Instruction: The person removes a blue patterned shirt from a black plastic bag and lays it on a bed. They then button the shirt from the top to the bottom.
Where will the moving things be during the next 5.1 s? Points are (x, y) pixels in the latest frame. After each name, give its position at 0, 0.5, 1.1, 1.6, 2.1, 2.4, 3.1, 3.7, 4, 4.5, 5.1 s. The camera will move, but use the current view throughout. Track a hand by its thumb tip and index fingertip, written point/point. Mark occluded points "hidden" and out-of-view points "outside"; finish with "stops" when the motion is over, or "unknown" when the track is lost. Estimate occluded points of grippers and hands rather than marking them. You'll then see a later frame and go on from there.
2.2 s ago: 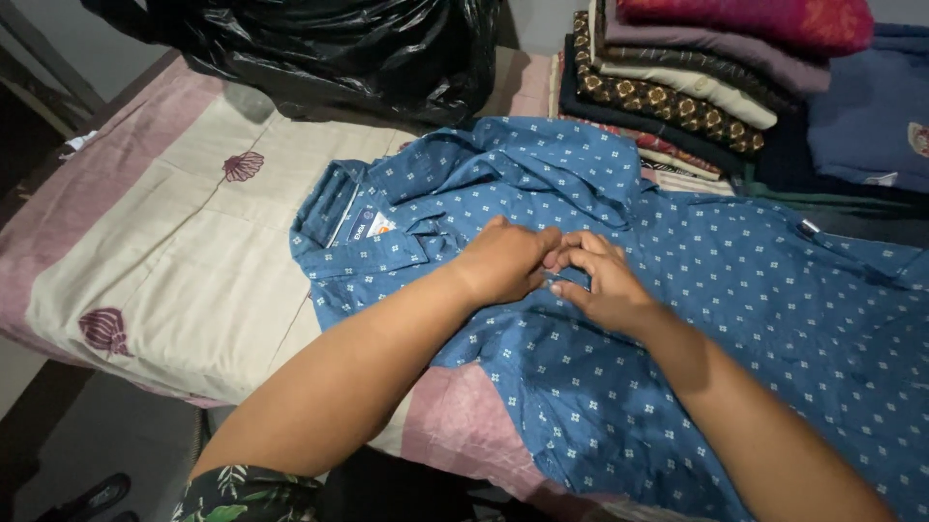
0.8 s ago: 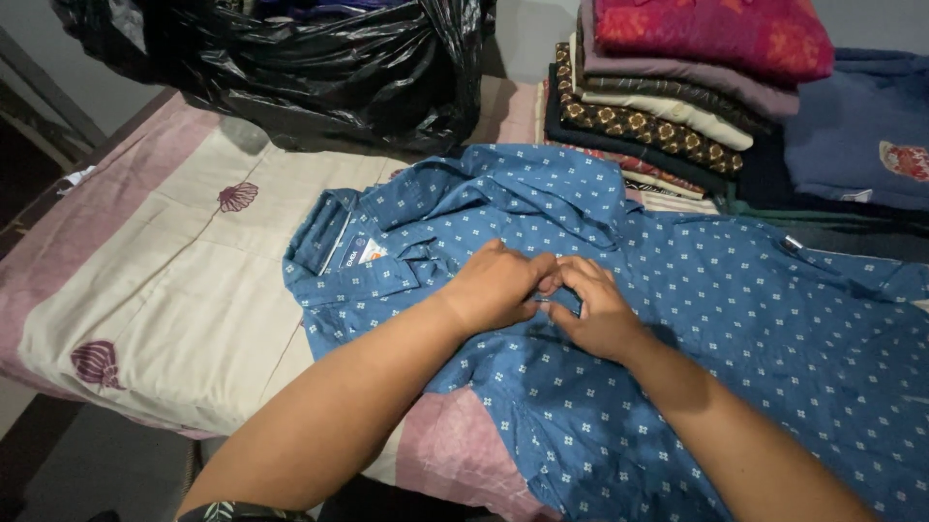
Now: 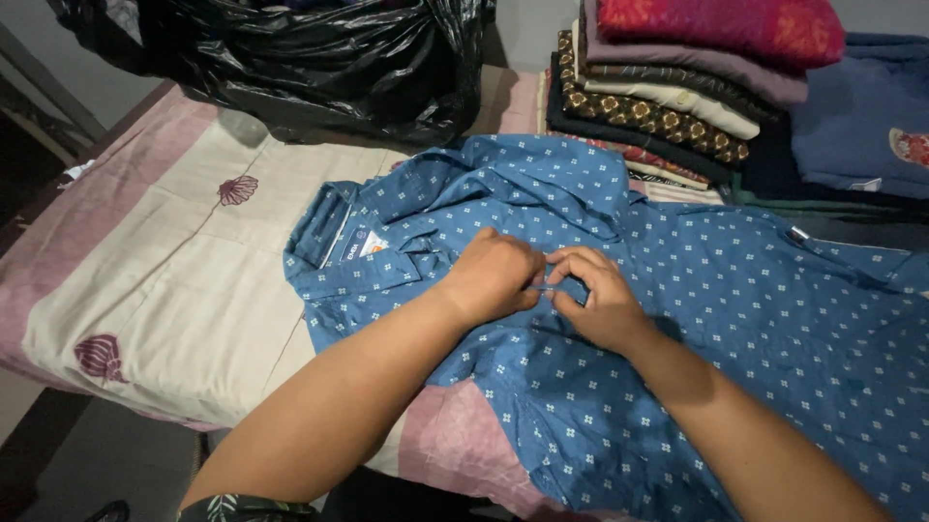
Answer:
left hand: (537, 292)/(530, 280) (535, 289)/(530, 280) (536, 288)/(530, 279) (538, 293)/(529, 280) (541, 294)/(538, 265) (540, 294)/(539, 266) (531, 294)/(529, 281) (540, 287)/(537, 279) (538, 293)/(543, 279) (603, 309)/(597, 290) (608, 307)/(603, 297)
right hand: (549, 294)/(552, 283) (549, 290)/(553, 282) (547, 295)/(551, 284) (545, 297)/(549, 287) (544, 295)/(551, 287) (547, 299)/(551, 291) (555, 287)/(553, 280) (621, 334)/(612, 303) (656, 323)/(641, 307) (641, 308)/(638, 303) (624, 301)/(624, 303)

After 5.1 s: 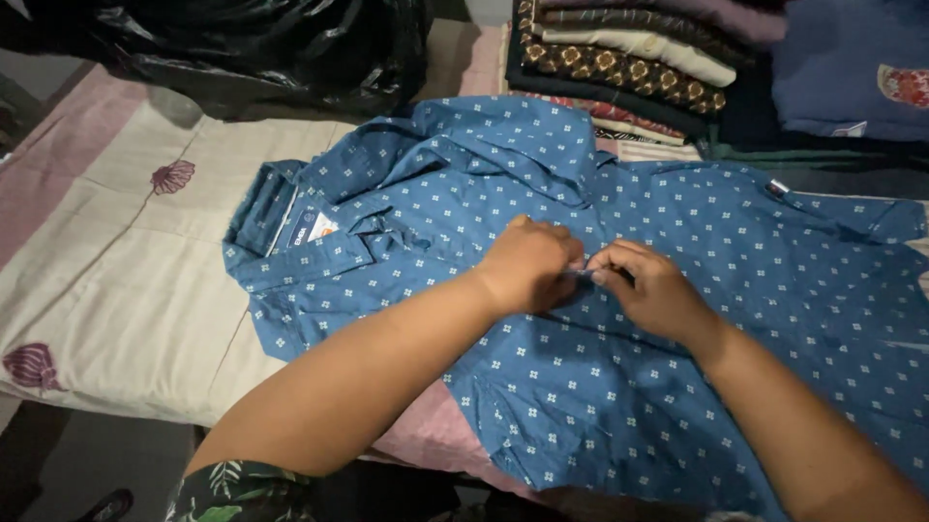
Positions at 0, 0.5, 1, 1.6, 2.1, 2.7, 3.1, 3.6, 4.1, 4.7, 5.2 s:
left hand: (575, 279)/(570, 268) (577, 281)/(576, 265) (590, 287)/(586, 255) (603, 266)/(589, 275) (598, 267)/(588, 268) (602, 263)/(589, 270) (590, 275)/(573, 265) (585, 275)/(568, 273) (579, 274)/(568, 278) (575, 287)/(570, 279) (570, 283)/(566, 281)
right hand: (590, 272)/(590, 274) (589, 276)/(588, 275) (594, 280)/(590, 271) (600, 282)/(600, 275) (602, 280)/(594, 273) (602, 279)/(594, 267) (593, 295)/(586, 280) (589, 299)/(585, 276) (581, 298)/(580, 277) (584, 297)/(585, 275) (577, 290)/(587, 275)

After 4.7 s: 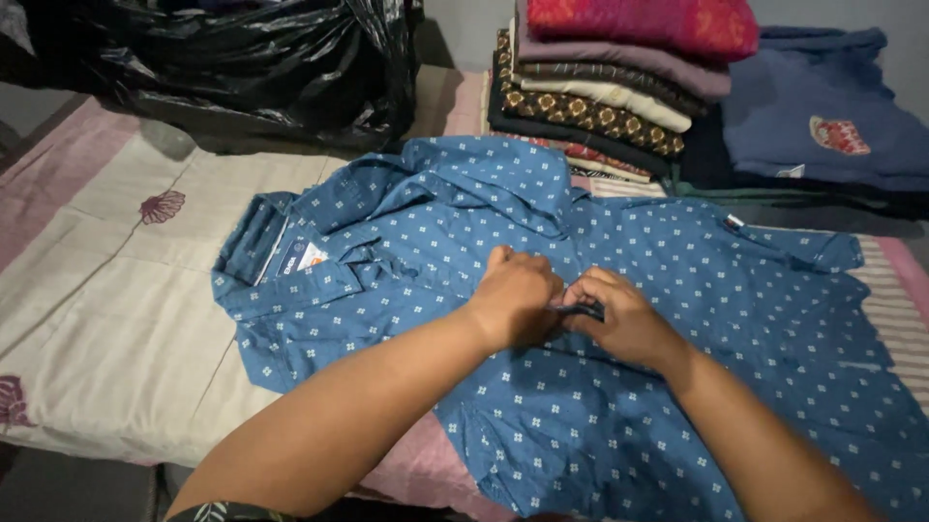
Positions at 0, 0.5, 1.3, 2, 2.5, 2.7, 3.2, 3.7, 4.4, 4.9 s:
left hand: (557, 315)/(552, 308) (552, 311)/(548, 310) (558, 311)/(549, 309) (562, 324)/(551, 310) (561, 324)/(553, 310) (561, 326)/(552, 310) (560, 320)/(551, 304) (559, 310)/(557, 295) stops
right hand: (565, 324)/(566, 304) (559, 318)/(568, 303) (569, 322)/(571, 305) (572, 323)/(568, 305) (571, 322)/(573, 307) (571, 323)/(576, 308) (576, 317)/(580, 307) (581, 318)/(580, 305) (580, 318)/(579, 305) (581, 304)/(581, 307)

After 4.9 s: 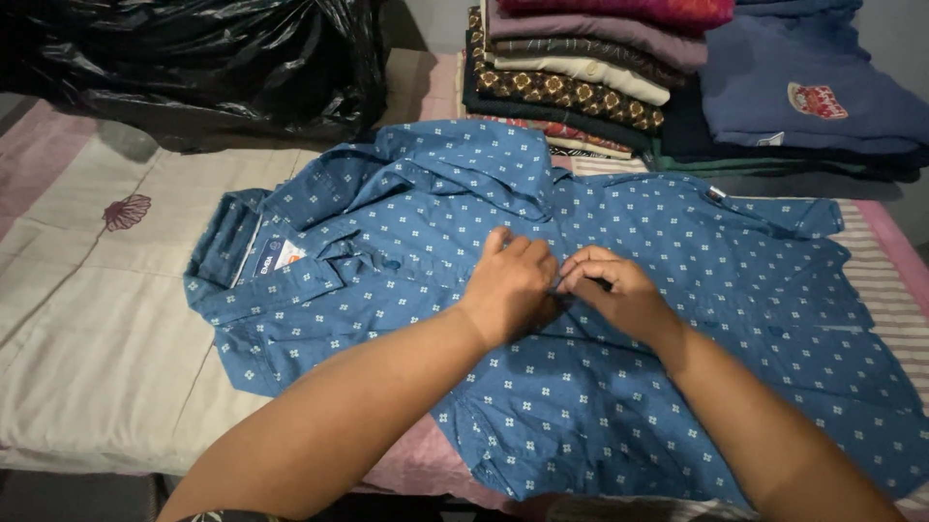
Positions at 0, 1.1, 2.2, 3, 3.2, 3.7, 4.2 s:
left hand: (553, 286)/(545, 273) (560, 287)/(551, 280) (543, 308)/(548, 288) (637, 309)/(626, 295) (641, 295)/(633, 285) (641, 288)/(636, 285) (640, 283)/(634, 282)
right hand: (567, 286)/(566, 289) (563, 291)/(562, 286) (655, 306)/(644, 298) (637, 297)/(630, 296) (641, 305)/(634, 295) (647, 303)/(643, 295) (640, 313)/(635, 302)

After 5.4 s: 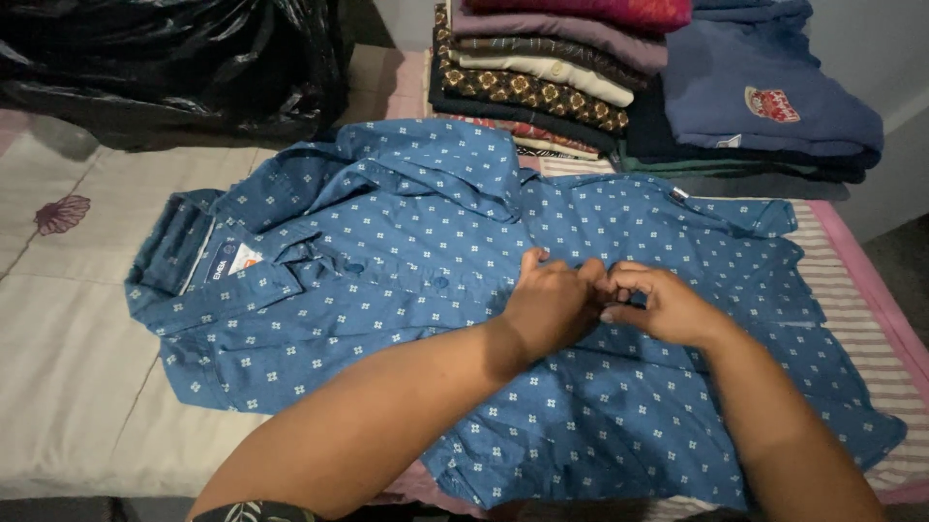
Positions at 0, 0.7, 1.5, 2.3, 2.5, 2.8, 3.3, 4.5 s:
left hand: (596, 313)/(590, 286) (607, 314)/(593, 291) (605, 305)/(593, 291) (599, 308)/(595, 289) (603, 308)/(595, 290) (605, 301)/(598, 291) (609, 297)/(601, 291) (600, 314)/(594, 306)

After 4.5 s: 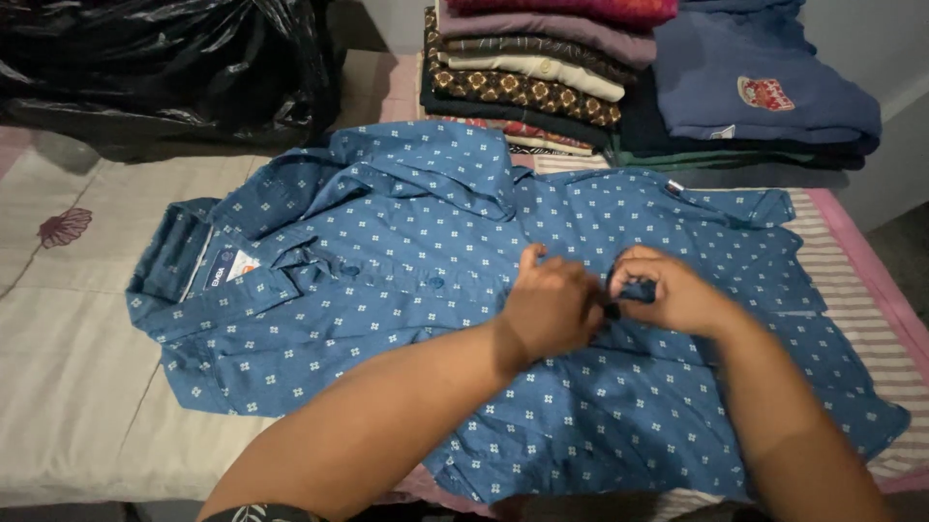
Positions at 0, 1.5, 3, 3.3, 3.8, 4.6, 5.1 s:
left hand: (597, 311)/(590, 303) (665, 288)/(662, 298) (663, 285)/(648, 288) (663, 293)/(648, 289) (656, 299)/(653, 293) (666, 297)/(650, 295) (673, 313)/(652, 301)
right hand: (617, 312)/(614, 297) (772, 298)/(782, 287) (665, 303)/(669, 286) (672, 309)/(674, 295) (672, 323)/(672, 306) stops

